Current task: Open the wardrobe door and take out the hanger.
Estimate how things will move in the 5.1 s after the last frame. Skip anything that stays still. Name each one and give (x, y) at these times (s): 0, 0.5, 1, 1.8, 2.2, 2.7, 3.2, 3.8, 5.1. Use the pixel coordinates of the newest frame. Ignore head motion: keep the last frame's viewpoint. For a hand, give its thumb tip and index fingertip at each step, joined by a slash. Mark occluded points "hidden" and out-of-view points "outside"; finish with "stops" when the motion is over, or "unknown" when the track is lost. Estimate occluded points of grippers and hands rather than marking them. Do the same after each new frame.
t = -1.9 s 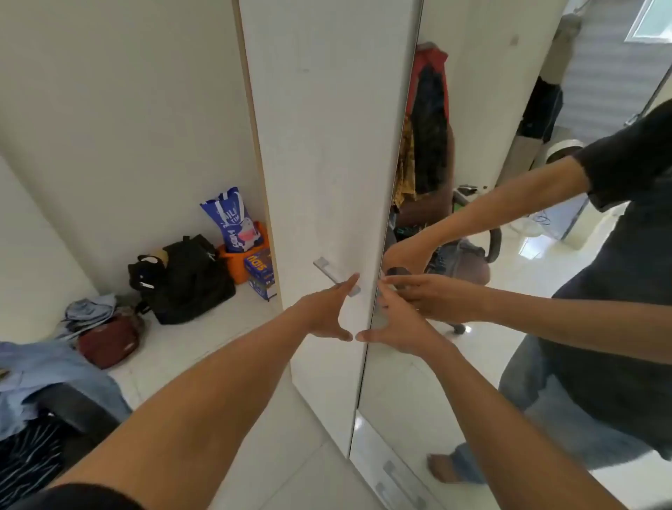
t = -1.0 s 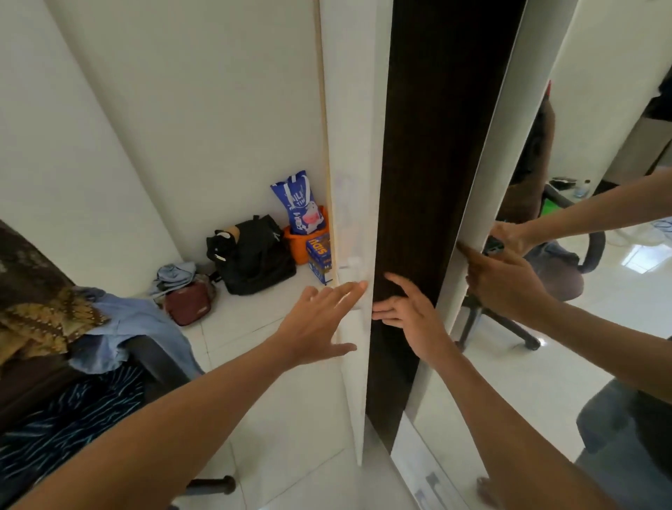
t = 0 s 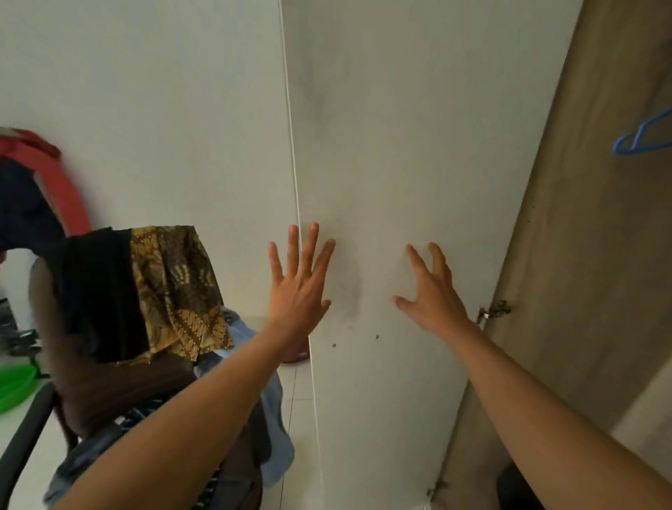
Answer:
white wardrobe door: (404, 210) (416, 196) (411, 175) outside stops
blue plastic hanger: (646, 139) (646, 139) (646, 139) (646, 139) outside outside outside (662, 57) (46, 135)
left hand: (330, 306)/(325, 238) (347, 285)/(352, 226) (392, 245)/(394, 213) outside outside outside outside (602, 107)/(654, 25) (21, 177)/outside
right hand: (394, 297)/(410, 247) (410, 281)/(420, 233) (423, 264)/(429, 225) (667, 152)/outside outside outside outside (624, 134)/outside (75, 177)/(52, 89)

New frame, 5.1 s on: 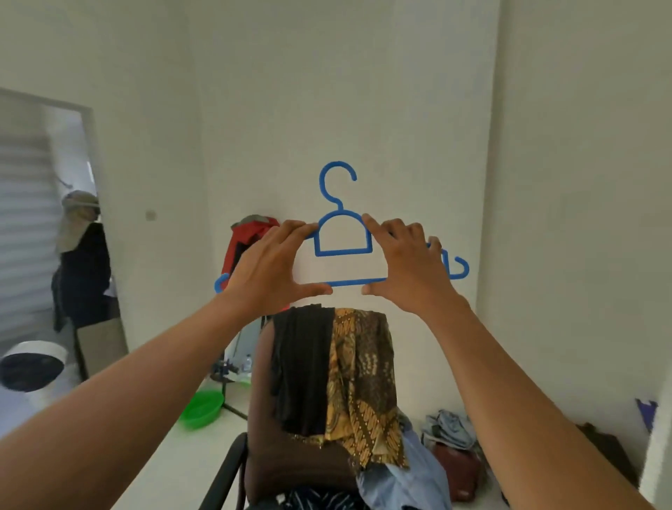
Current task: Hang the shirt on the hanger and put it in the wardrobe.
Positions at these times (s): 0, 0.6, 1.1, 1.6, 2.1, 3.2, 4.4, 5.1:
blue plastic hanger: (343, 246) (393, 309) (416, 310) (415, 307) (411, 316) (415, 325) (413, 202) (362, 115)
brown batik shirt: (362, 384) (362, 384) (362, 384) (361, 380) (364, 382) (357, 387) (380, 272) (335, 212)
left hand: (332, 286)/(314, 226) (368, 322)/(359, 291) (365, 327)/(358, 303) (348, 321)/(352, 321) (358, 346)/(363, 342) (367, 307)/(360, 307) (396, 204)/(406, 184) (358, 146)/(351, 82)
right hand: (361, 286)/(368, 214) (400, 335)/(408, 293) (422, 334)/(434, 302) (419, 332)/(434, 302) (414, 341)/(429, 311) (425, 350)/(432, 316) (414, 225)/(434, 190) (372, 172)/(394, 146)

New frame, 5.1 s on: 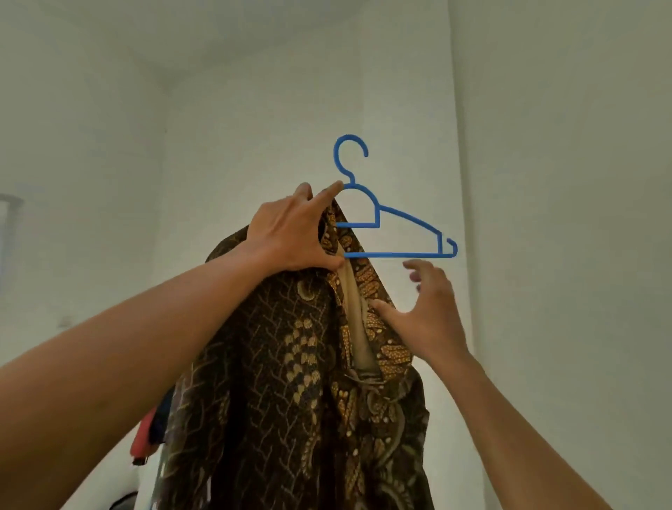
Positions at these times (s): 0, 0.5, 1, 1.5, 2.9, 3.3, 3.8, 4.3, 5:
blue plastic hanger: (355, 221) (307, 241) (294, 267) (314, 266) (369, 287) (359, 321) (376, 340) hidden hidden
brown batik shirt: (315, 368) (287, 380) (304, 392) (313, 404) (363, 430) (349, 466) outside hidden hidden
left hand: (351, 261)/(340, 180) (305, 278)/(291, 193) (294, 302)/(288, 219) (319, 290)/(303, 210) (356, 328)/(353, 247) (349, 343)/(344, 267) (367, 420)/(358, 276) unknown
right hand: (371, 299)/(401, 262) (401, 276)/(420, 251) (414, 268)/(409, 245) (334, 301)/(337, 293) (371, 335)/(363, 245) (370, 390)/(382, 274) (387, 444)/(415, 263) unknown

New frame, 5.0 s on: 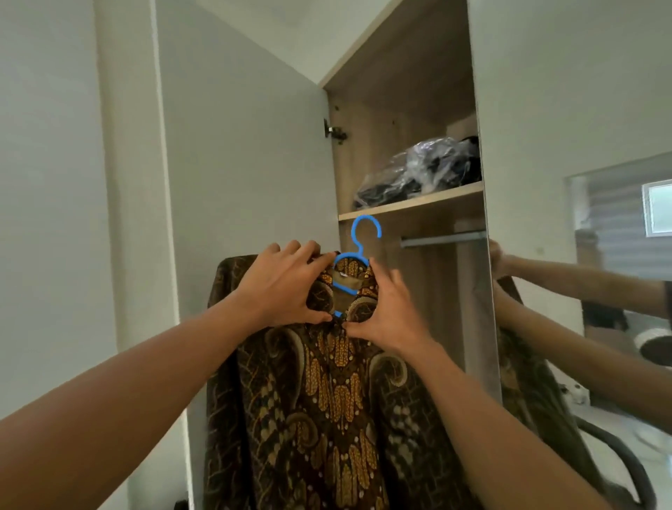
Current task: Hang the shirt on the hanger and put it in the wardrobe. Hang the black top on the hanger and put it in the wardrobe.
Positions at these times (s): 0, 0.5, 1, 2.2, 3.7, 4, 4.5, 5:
blue plastic hanger: (348, 286) (375, 274) (406, 255) stops
brown batik shirt: (331, 400) (359, 359) (396, 327) (405, 339) (409, 354) stops
teal wire hanger: hidden (489, 303) (489, 303) (489, 303) (455, 286) (451, 281) (432, 276) (384, 287)
left hand: (334, 314)/(332, 246) (365, 288)/(360, 248) (385, 274)/(381, 248) (404, 276)/(398, 256) (432, 312)/(441, 276) (432, 294)/(445, 253) (422, 292)/(427, 247) (386, 309)/(382, 255)
right hand: (342, 327)/(369, 257) (374, 299)/(390, 254) (399, 285)/(402, 246) (408, 261)/(413, 235) (473, 275)/(470, 248) (452, 293)/(470, 265) (439, 303)/(457, 263) (391, 314)/(401, 262)

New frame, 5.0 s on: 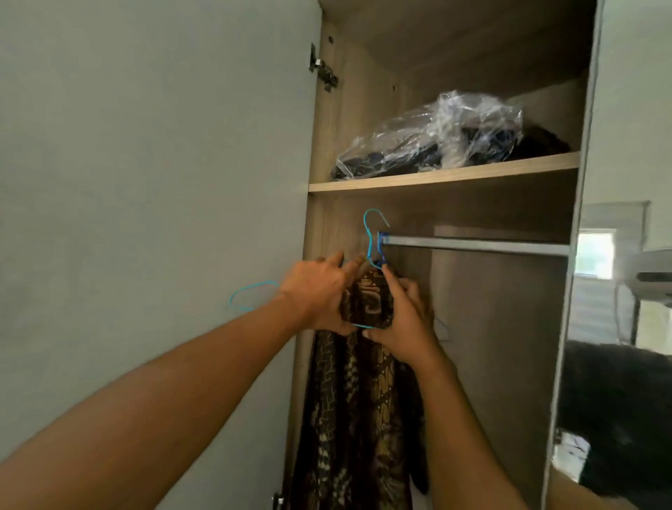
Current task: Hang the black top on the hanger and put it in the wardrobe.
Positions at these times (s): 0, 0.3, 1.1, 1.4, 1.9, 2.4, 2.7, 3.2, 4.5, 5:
teal wire hanger: (362, 294) (272, 350) hidden hidden outside outside outside outside outside outside
left hand: (357, 326)/(364, 247) (253, 402)/(254, 287) unknown
right hand: (360, 332)/(386, 262) (267, 400)/(292, 291) unknown

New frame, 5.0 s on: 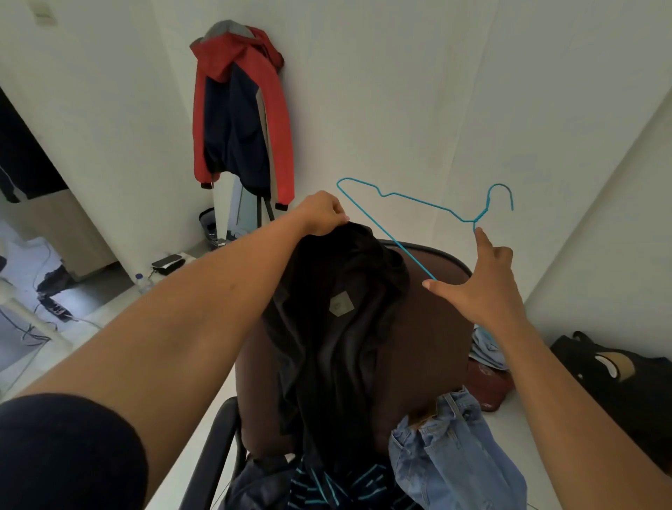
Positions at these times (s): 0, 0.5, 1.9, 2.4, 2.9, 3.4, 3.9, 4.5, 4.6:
black long-sleeved top: (334, 331) (329, 330) hidden outside outside outside hidden outside outside
left hand: (346, 219)/(340, 221) (306, 217)/(330, 222) unknown

